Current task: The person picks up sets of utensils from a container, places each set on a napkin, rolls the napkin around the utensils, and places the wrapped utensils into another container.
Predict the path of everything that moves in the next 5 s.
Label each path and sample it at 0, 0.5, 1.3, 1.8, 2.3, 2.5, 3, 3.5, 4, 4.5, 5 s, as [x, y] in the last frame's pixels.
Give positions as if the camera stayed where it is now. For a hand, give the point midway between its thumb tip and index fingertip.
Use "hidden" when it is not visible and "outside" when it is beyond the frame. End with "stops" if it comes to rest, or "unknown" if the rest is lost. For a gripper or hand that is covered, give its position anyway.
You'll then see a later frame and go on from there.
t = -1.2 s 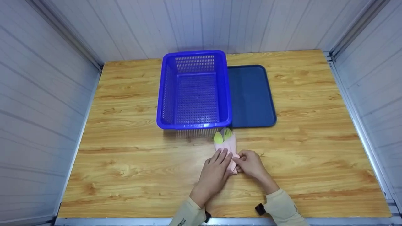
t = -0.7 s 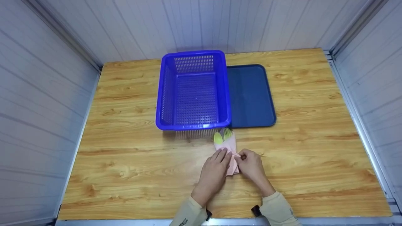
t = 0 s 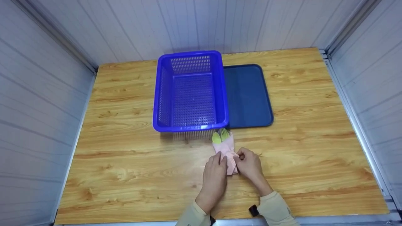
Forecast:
pink napkin bundle with yellow utensils: [225, 151] [225, 151] [225, 151] [225, 152] [224, 154] [224, 156] [226, 160] [218, 149] [214, 144] [213, 144] [209, 128]
left hand: [223, 159] [227, 158] [226, 157] [220, 156] [221, 157] [225, 160] [229, 163] [224, 154] [221, 153] [220, 150] [213, 133]
right hand: [233, 156] [234, 157] [232, 154] [229, 155] [229, 159] [230, 161] [234, 162] [232, 151] [225, 151] [223, 149] [218, 131]

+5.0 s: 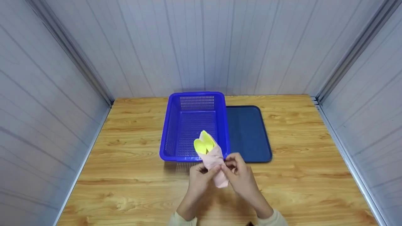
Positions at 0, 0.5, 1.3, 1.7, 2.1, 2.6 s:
pink napkin bundle with yellow utensils: [212, 159] [201, 130] [201, 134] stops
left hand: [216, 164] [202, 136] [197, 138] [201, 143] stops
right hand: [221, 161] [207, 134] [204, 138] stops

